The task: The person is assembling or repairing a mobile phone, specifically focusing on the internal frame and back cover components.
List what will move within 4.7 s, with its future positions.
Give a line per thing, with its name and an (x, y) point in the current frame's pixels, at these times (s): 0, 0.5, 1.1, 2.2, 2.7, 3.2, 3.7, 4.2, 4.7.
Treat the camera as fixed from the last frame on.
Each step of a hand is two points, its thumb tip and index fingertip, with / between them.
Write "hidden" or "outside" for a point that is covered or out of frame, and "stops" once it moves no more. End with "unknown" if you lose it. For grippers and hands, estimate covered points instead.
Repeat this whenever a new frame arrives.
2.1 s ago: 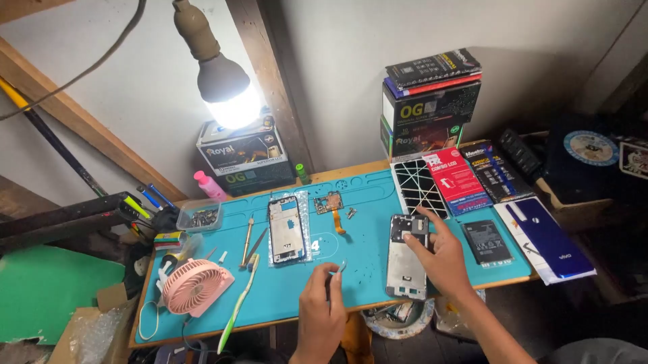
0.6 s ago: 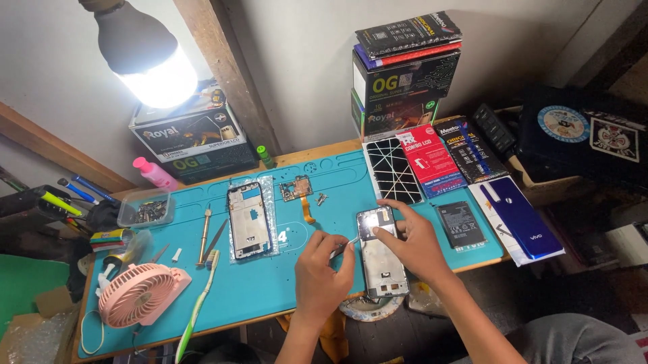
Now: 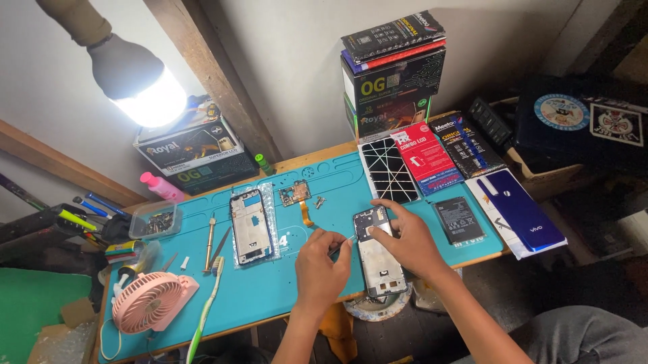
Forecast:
curved metal tweezers: (337, 249) (333, 244) (332, 245) (337, 244) (337, 248) (335, 241) (336, 247) (336, 265) (340, 268)
left hand: (348, 241)/(347, 248) (348, 239)/(347, 248) (346, 236)/(347, 246) (349, 238)/(348, 246) (348, 242)/(346, 251) (344, 236)/(344, 241) (346, 242)/(345, 246) (348, 261)/(346, 263) (350, 263)/(349, 267)

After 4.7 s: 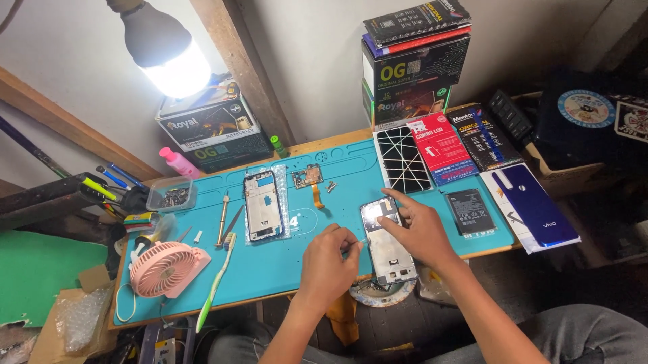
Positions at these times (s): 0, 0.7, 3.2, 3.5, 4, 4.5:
black and silver phone midframe: (388, 241) (386, 239) (408, 186) (403, 203) (392, 215) (374, 229)
curved metal tweezers: (348, 250) (345, 259) hidden (346, 250) (348, 246) (336, 255)
left hand: (358, 246)/(357, 250) (356, 251)/(354, 259) (409, 298)/(398, 317) (372, 236)/(385, 233) (377, 235)/(385, 248) (351, 247)/(358, 262)
right hand: (383, 221)/(382, 191) (381, 215)/(380, 187) (414, 146)/(405, 138) (406, 163)/(395, 162) (396, 176)/(389, 172) (374, 195)/(383, 188)

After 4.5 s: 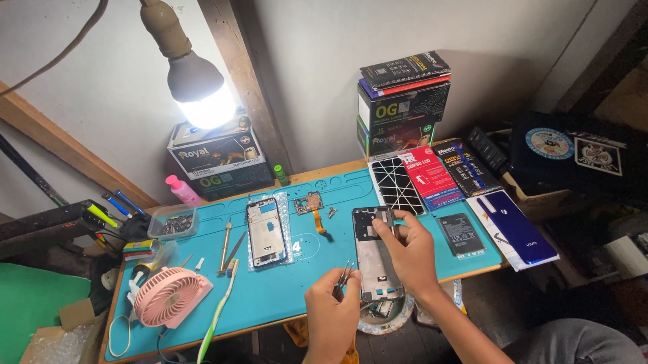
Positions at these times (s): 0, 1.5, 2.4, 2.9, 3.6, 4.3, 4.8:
curved metal tweezers: (342, 280) (338, 259) (335, 246) (334, 251) (337, 258) (340, 272) (344, 298)
left hand: (356, 272)/(364, 287) (347, 253)/(348, 258) (343, 239)/(345, 244) (343, 250)/(345, 253) (346, 254)/(347, 257) (352, 267)/(350, 275) (357, 292)/(355, 300)
right hand: (377, 221)/(383, 215) (376, 239)/(377, 215) stops

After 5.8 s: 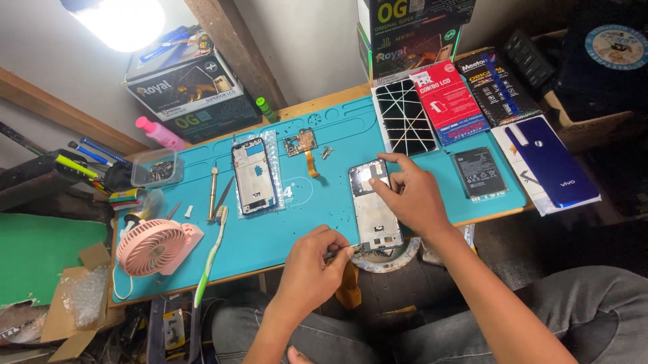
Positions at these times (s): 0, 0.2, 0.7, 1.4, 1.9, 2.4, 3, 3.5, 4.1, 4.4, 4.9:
black and silver phone midframe: (376, 206) (376, 205) (375, 205) (375, 204) (376, 207) (374, 207) (375, 210) (376, 217) (381, 216) (380, 216) (385, 220)
curved metal tweezers: (336, 254) (336, 250) (338, 254) (336, 246) (336, 231) (328, 205) (320, 201) (328, 191) stops
left hand: (351, 248)/(349, 257) (350, 243)/(349, 250) (349, 249)/(349, 257) (349, 240)/(348, 247) (345, 225)/(347, 230) (339, 196)/(339, 200) (329, 198)/(328, 197) (344, 178)/(344, 187) (341, 187)/(344, 193) stops
right hand: (373, 181)/(376, 158) (374, 181)/(376, 157) (373, 181)/(376, 157) (373, 180)/(376, 156) (377, 183)/(377, 160) (371, 181)/(373, 153) (366, 187)/(371, 150) (363, 201)/(362, 160) (365, 196)/(363, 168) (371, 191)/(365, 162) (372, 193)/(367, 168)

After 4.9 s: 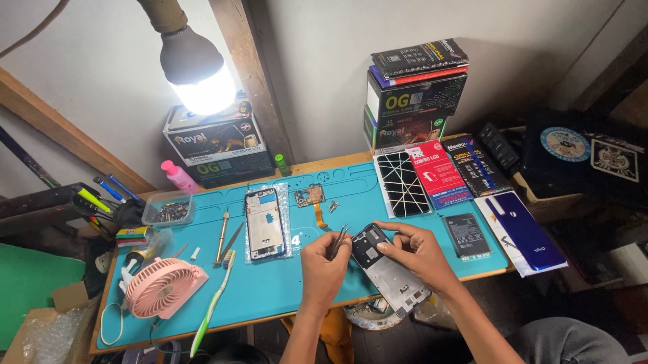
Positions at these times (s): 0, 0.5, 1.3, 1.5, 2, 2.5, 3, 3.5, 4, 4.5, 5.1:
black and silver phone midframe: (389, 270) (380, 247) (379, 249) (382, 263) (382, 254) (381, 252) (381, 255) stops
curved metal tweezers: (337, 244) (317, 237) (317, 237) (324, 239) (326, 237) (340, 257) (343, 259) (341, 257) (347, 251) (342, 267) (343, 261)
left hand: (348, 238)/(356, 246) (330, 233)/(339, 231) (330, 235)/(340, 229) (337, 239)/(347, 231) (334, 234)/(343, 227) (348, 253)/(349, 258) (355, 252)/(350, 263) (351, 256)/(351, 260) (353, 251)/(359, 260) (355, 261)/(350, 272) (355, 254)/(350, 266)
right hand: (379, 244)/(372, 222) (403, 234)/(385, 219) (399, 237)/(382, 225) (383, 252)/(377, 229) (383, 246)/(388, 227) (380, 239)/(386, 204) stops

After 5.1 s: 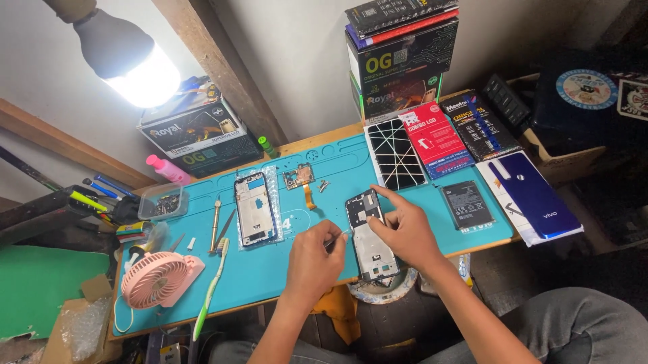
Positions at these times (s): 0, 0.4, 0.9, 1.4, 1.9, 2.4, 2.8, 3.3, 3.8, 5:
curved metal tweezers: (333, 242) (331, 236) (331, 243) (326, 236) (330, 224) (333, 250) (332, 237) (332, 243) (333, 248) (338, 285)
left hand: (345, 234)/(341, 246) (341, 234)/(342, 240) (345, 236)/(338, 249) (339, 231)/(334, 238) (344, 216)/(341, 228) (347, 242)/(344, 257) (345, 229)/(343, 243) (344, 237)/(342, 246) (347, 242)/(344, 255) (352, 278)/(349, 290)

